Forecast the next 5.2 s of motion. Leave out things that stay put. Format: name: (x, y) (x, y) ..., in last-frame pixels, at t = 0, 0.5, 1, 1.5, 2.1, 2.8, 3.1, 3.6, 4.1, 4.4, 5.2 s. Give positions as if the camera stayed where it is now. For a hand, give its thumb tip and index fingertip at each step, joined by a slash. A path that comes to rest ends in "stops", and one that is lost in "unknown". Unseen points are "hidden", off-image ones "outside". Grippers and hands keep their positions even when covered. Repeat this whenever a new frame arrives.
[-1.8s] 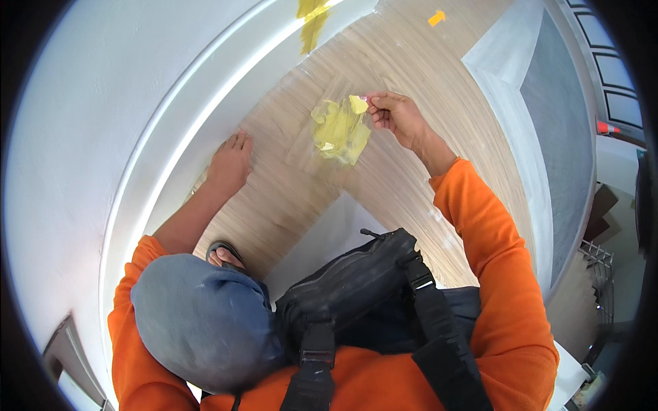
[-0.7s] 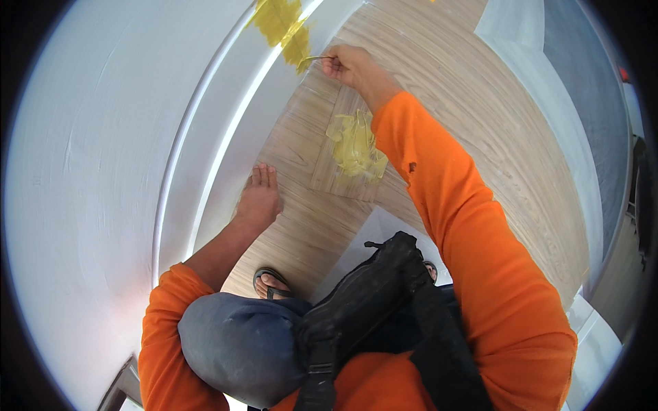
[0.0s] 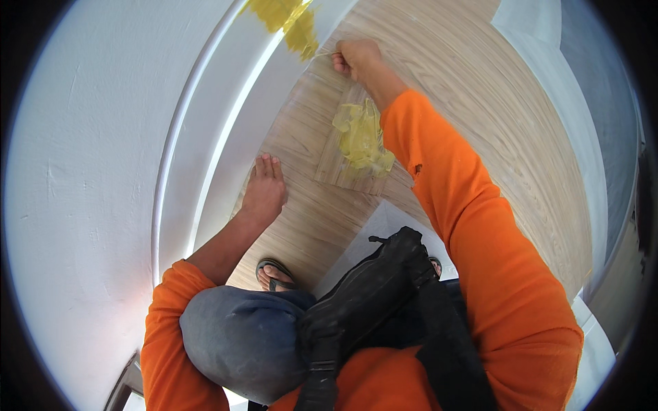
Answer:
small red-handled putty scraper: (323, 54) (313, 58) (320, 36) (321, 66) (311, 32) (315, 62) (326, 52) (324, 47) (364, 89) (356, 94) (338, 118)
left hand: (277, 197)/(271, 160) (274, 190)/(271, 160) (274, 191)/(271, 160) (277, 187)/(273, 158) (276, 186)/(272, 155) (273, 186)/(271, 158) (274, 190)/(271, 159) (273, 188)/(271, 158) (280, 189)/(279, 156) (321, 207)/(325, 169) (306, 202)/(322, 168)
right hand: (334, 48)/(334, 52) (324, 46)/(322, 50) (329, 34)/(330, 38) (330, 66)/(330, 65) (322, 33)/(324, 34) (325, 50)/(325, 51) (331, 46)/(331, 47) (338, 41)/(337, 42) (370, 85)/(369, 82) (360, 86)/(359, 84) (348, 118)/(340, 115)

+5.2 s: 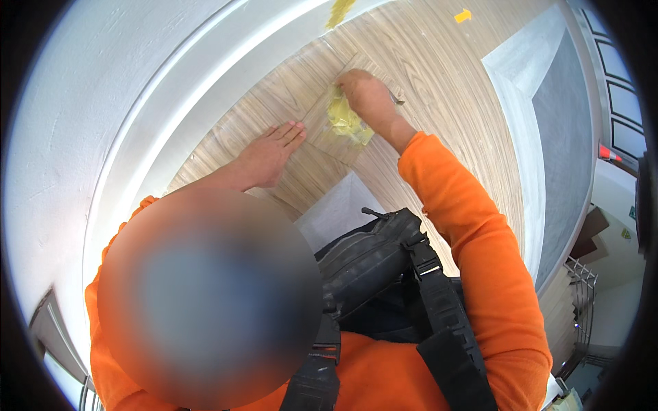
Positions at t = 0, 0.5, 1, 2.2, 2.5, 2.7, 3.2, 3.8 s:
small red-handled putty scraper: (337, 87) (360, 77) (362, 104) outside outside (355, 0) (353, 3) (340, 6)
left hand: (275, 161)/(302, 131) (273, 159)/(302, 131) (260, 151)/(272, 107) (255, 163)/(262, 113) stops
right hand: (347, 91)/(340, 86) (366, 77)/(361, 75) (371, 106)/(368, 104) (386, 3)/(389, 0) (375, 14)/(376, 9) (364, 15)/(362, 7) (362, 17)/(357, 9) (351, 18)/(349, 9)

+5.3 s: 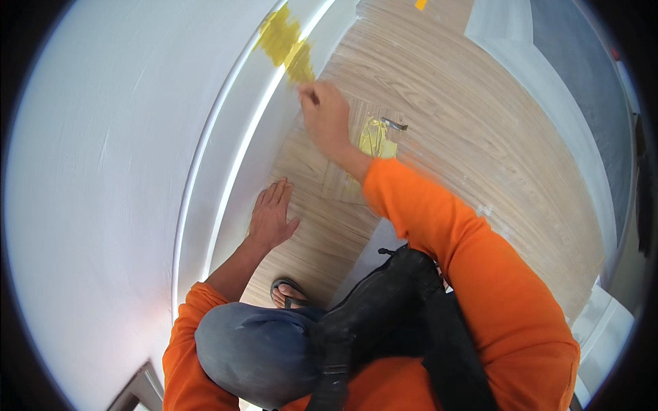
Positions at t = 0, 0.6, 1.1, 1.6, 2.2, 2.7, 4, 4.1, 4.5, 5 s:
small red-handled putty scraper: (299, 85) (314, 59) (303, 74) (299, 94) (324, 105) (312, 67) (317, 85) (314, 76) (330, 95) (318, 92)
left hand: (297, 219)/(290, 183) (310, 187)/(311, 158) stops
right hand: (308, 93)/(307, 88) (323, 73)/(322, 67) (314, 86)/(314, 80) (310, 100)/(310, 93) (329, 103)/(328, 107) (323, 65)/(321, 71) (322, 81)/(323, 82) (317, 75)/(317, 76) (338, 96)/(337, 96) (324, 89)/(324, 93)

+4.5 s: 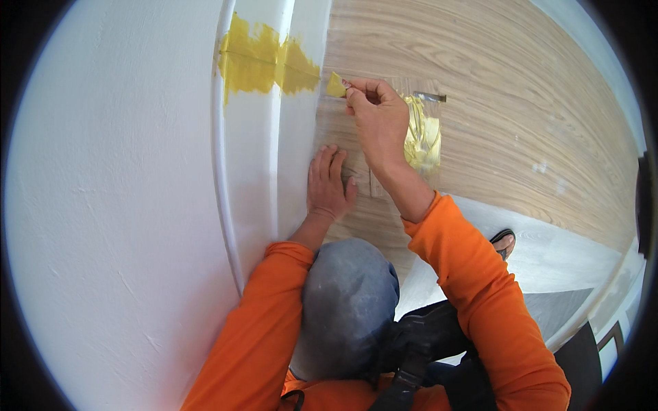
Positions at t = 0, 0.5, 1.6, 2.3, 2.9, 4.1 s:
small red-handled putty scraper: (339, 86) (323, 80) (317, 70) (418, 102) (418, 101) (352, 101)
right hand: (349, 86)/(348, 85) (330, 74)/(331, 78) (324, 54)/(324, 57) (433, 115)/(427, 107) (428, 104)/(427, 100) (363, 94)/(358, 98)

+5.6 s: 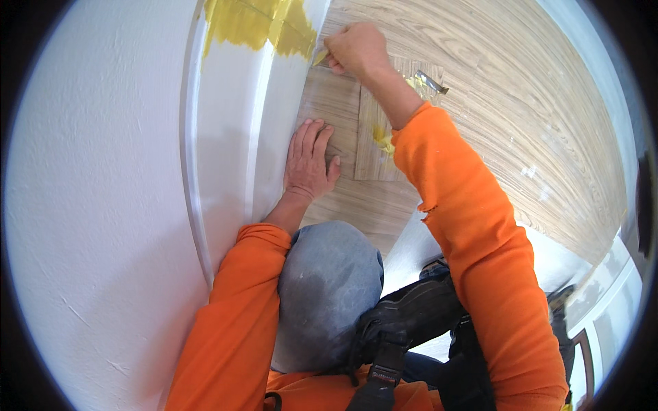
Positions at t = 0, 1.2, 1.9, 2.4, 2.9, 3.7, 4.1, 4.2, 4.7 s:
small red-handled putty scraper: (322, 55) (327, 46) (319, 55) (326, 51) (327, 53) (455, 107) (428, 99) stops
left hand: (332, 159)/(327, 127) (332, 159)/(326, 127) (332, 160)/(327, 128) (333, 160)/(329, 128) (331, 160)/(326, 129) (323, 158)/(317, 127) (324, 162)/(314, 131) (325, 161)/(315, 130) (328, 157)/(323, 127)
right hand: (328, 41)/(333, 54) (335, 43)/(340, 44) (332, 47)/(330, 56) (335, 36)/(331, 48) (340, 41)/(341, 39) (462, 106)/(461, 103) (431, 113)/(430, 105) (440, 114)/(439, 105) (439, 114)/(436, 107)

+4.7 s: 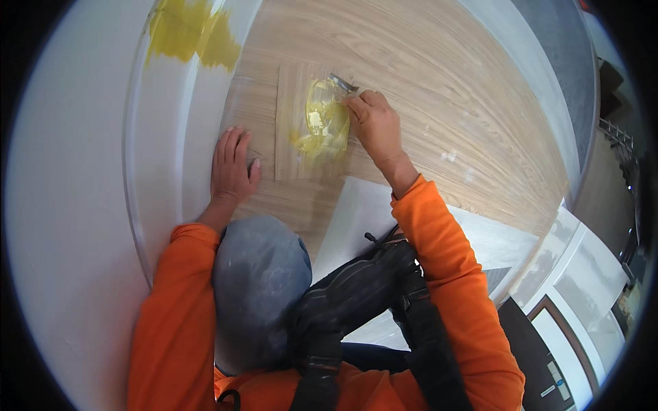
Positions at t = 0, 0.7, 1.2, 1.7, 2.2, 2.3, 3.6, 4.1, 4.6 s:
small red-handled putty scraper: (342, 100) (329, 128) (244, 72) (237, 60) (237, 51) (240, 17) (244, 4) (237, 2) (248, 4)
right hand: (353, 111)/(350, 106) (337, 128)/(332, 127) (255, 53)/(255, 62) (247, 41)/(245, 52) (244, 38)/(243, 50) (250, 1)/(248, 13) outside/(264, 1) outside/(261, 6) (260, 3)/(262, 11)

